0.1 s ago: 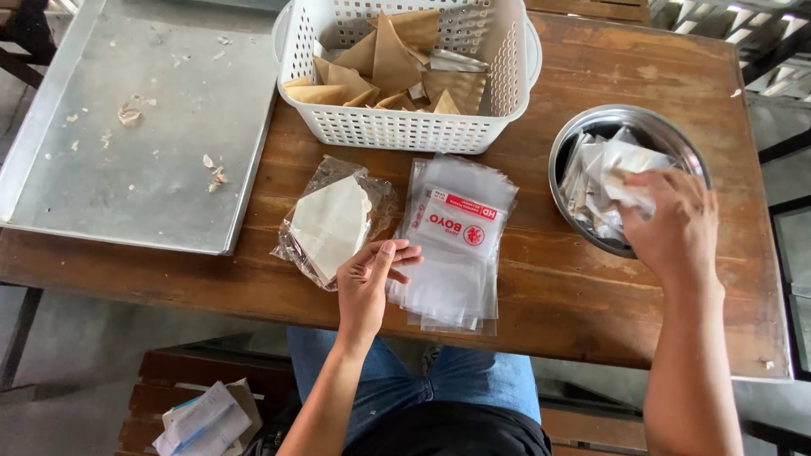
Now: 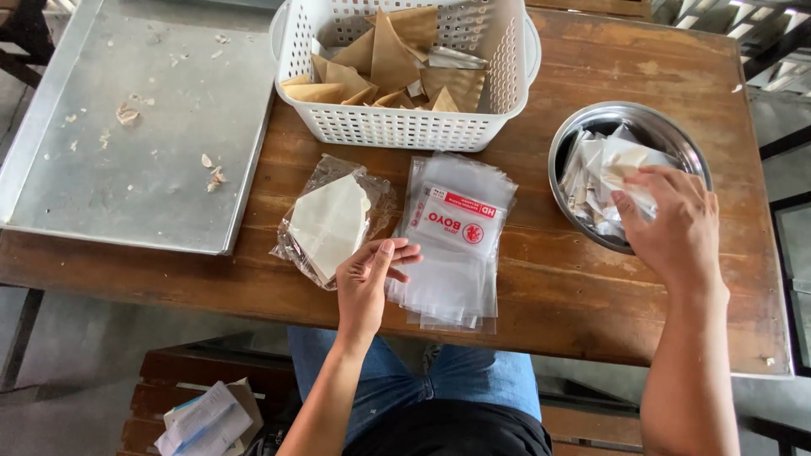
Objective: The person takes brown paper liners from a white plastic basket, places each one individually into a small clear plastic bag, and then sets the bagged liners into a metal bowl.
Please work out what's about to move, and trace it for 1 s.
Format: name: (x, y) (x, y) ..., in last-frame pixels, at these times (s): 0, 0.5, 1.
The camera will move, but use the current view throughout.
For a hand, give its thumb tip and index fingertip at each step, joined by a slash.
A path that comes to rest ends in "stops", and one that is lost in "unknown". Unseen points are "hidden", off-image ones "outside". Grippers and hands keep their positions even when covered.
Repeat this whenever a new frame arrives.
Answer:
right hand: (619, 197)/(628, 180) (546, 209)/(548, 198) (422, 289)/(424, 275)

